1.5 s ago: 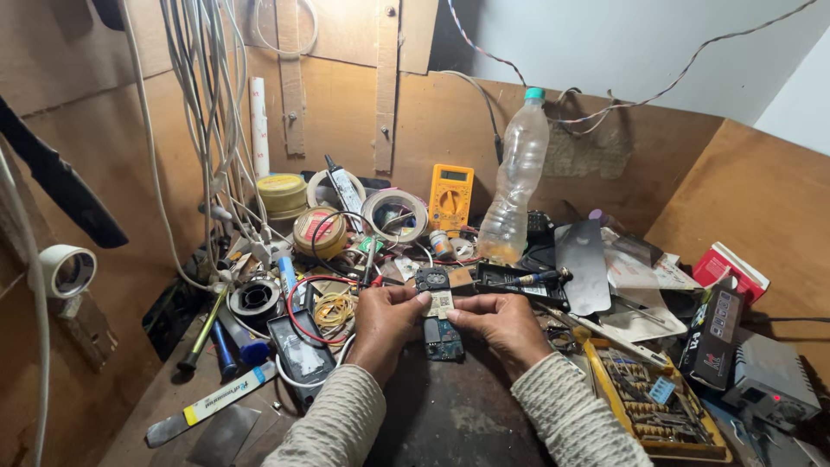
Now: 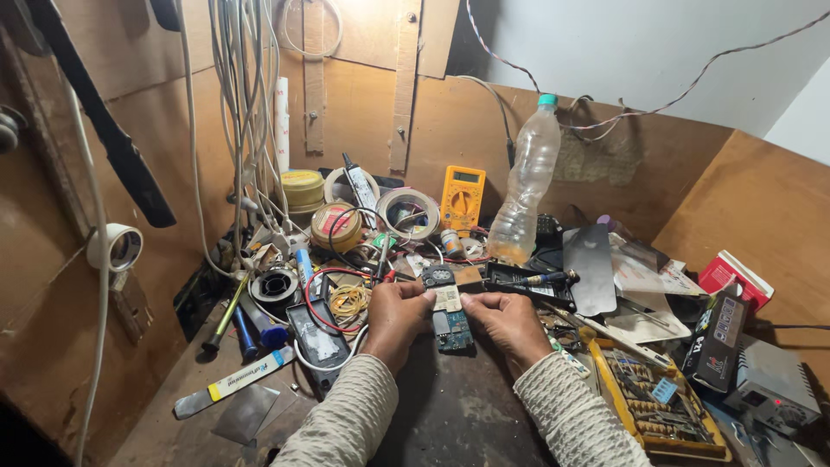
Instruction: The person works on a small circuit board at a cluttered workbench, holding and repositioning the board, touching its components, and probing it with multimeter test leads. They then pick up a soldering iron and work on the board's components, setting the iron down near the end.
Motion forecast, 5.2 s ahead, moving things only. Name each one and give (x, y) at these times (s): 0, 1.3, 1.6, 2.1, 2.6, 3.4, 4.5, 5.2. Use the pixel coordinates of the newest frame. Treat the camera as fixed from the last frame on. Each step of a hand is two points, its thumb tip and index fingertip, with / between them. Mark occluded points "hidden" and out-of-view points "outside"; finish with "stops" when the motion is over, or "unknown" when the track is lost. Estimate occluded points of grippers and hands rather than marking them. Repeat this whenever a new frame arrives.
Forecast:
red multimeter probe: (389, 276) hidden (382, 293) (394, 295) (383, 278) (362, 247) (390, 264) (384, 263)
black multimeter probe: (384, 257) (384, 257) (384, 257) (384, 257) (400, 246) (426, 227) (457, 262) (471, 257)
left hand: (435, 292)/(437, 293) (389, 255)/(387, 257) (358, 253)/(358, 251) (396, 284)/(375, 266) (393, 296)/(385, 282) (362, 249)/(355, 251) (400, 262)/(397, 255) (394, 261)/(388, 253)
right hand: (465, 301)/(459, 304) (473, 312)/(476, 301) (461, 313)/(471, 302) (456, 301)/(461, 294) (377, 260)/(394, 254) (416, 234)/(416, 237) (438, 273)/(437, 274) (450, 269)/(450, 267)

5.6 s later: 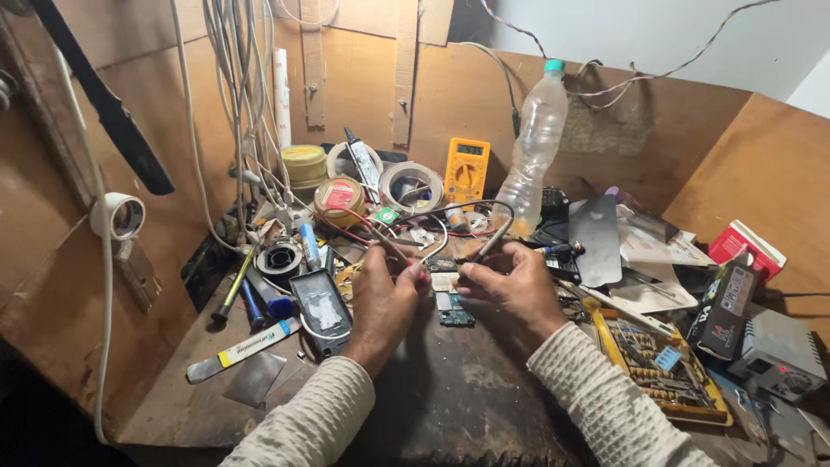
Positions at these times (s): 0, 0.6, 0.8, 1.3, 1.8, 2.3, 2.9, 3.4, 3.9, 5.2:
red multimeter probe: (399, 257) (400, 263) (400, 266) (406, 267) (396, 254) (399, 259) (397, 225) (373, 255) (381, 250) (381, 250)
black multimeter probe: (489, 245) (485, 257) (483, 259) (483, 255) (483, 252) (482, 252) (386, 209) (331, 197) (333, 208) (333, 208)
purple soldering iron: outside outside outside outside outside outside outside outside outside (600, 258)
left hand: (414, 264)/(408, 256) (423, 276)/(416, 272) (422, 275)/(412, 272) (421, 270)/(406, 264) (422, 266)/(409, 261) (420, 268)/(408, 266) (412, 227)/(404, 236) (369, 203)/(370, 198) (284, 210)/(267, 233) (605, 252)/(627, 268)
right hand: (467, 267)/(470, 261) (465, 280)/(467, 272) (465, 280)/(465, 273) (465, 278)/(466, 269) (462, 272)/(467, 269) (462, 272)/(465, 269) (423, 256)/(430, 225) (828, 352)/outside outside (641, 281)/(622, 247)

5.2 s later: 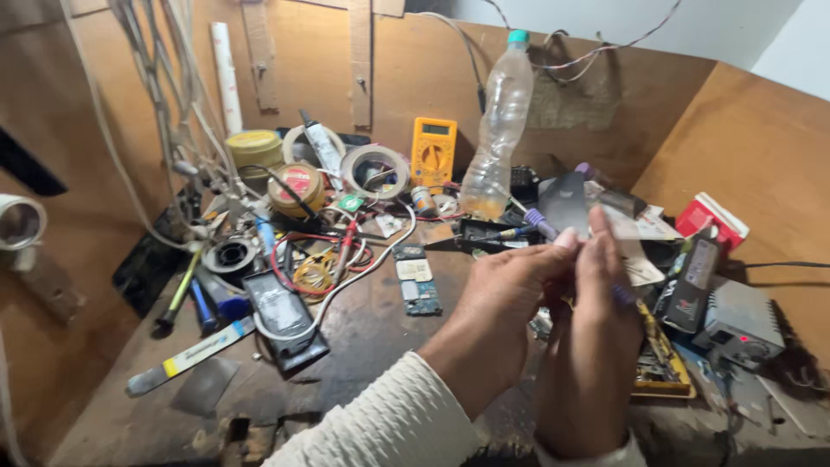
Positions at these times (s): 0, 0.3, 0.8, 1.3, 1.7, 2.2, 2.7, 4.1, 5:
small phone circuit board: (416, 280) (417, 285) (417, 292) (424, 292) (421, 290) (408, 271) (409, 271) (411, 269) (412, 263)
purple soldering iron: (560, 241) (565, 256) (576, 293) (541, 290) (558, 290) (512, 277) (504, 274) (501, 284) (498, 278)
left hand: (571, 232)/(594, 247) (486, 297)/(489, 288) (403, 305)/(425, 282) (406, 304)/(422, 275) (404, 288)/(413, 272) (397, 264)/(399, 254) (410, 289)/(404, 258) (407, 288)/(402, 259) (414, 274)/(399, 250)
right hand: (606, 260)/(589, 225) (630, 254)/(572, 244) (570, 285)/(560, 283) (525, 283)/(510, 270) (538, 284)/(527, 272) (484, 271)/(479, 261) (474, 272)/(472, 270) (468, 284)/(469, 282) (468, 275)/(470, 274)

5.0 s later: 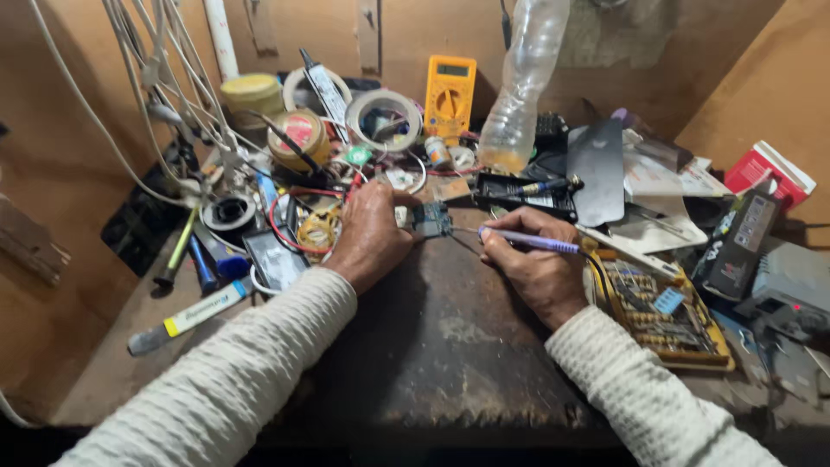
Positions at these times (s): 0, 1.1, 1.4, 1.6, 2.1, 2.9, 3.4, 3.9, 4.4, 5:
purple soldering iron: (517, 237) (514, 247) (513, 248) (513, 249) (516, 249) (509, 248) stops
left hand: (428, 232)/(413, 207) (415, 239)/(409, 213) (412, 239)/(413, 212) (412, 238)/(414, 211) (413, 240)/(415, 211) (431, 239)/(408, 228) (433, 238)/(408, 229) (431, 240)/(407, 222) stops

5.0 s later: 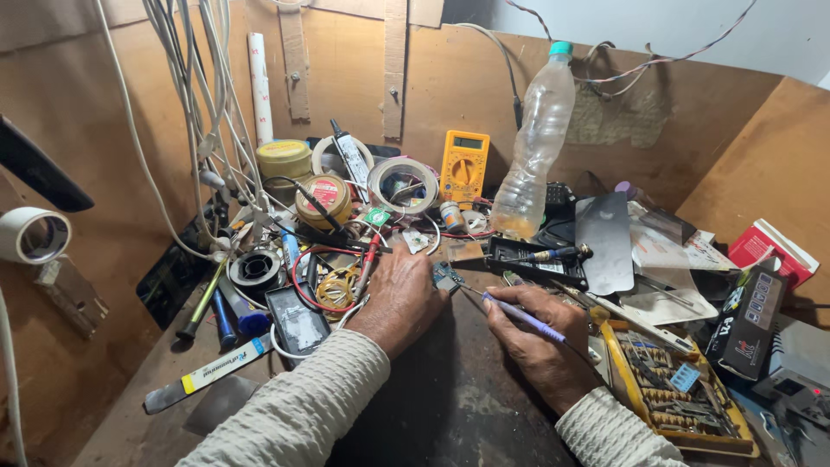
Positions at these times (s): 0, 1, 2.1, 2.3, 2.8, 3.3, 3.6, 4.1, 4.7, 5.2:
purple soldering iron: (516, 313) (532, 302) (517, 289) (513, 291) stops
left hand: (443, 295)/(420, 279) (448, 296)/(426, 277) (447, 296)/(421, 276) (447, 294)/(422, 275) (447, 294)/(422, 272) (446, 288)/(423, 269) (446, 285)/(423, 262) (443, 286)/(417, 264) (443, 291)/(418, 272) (446, 293)/(418, 273)
right hand: (490, 309)/(492, 294) (503, 293)/(505, 276) (483, 283)/(487, 287) stops

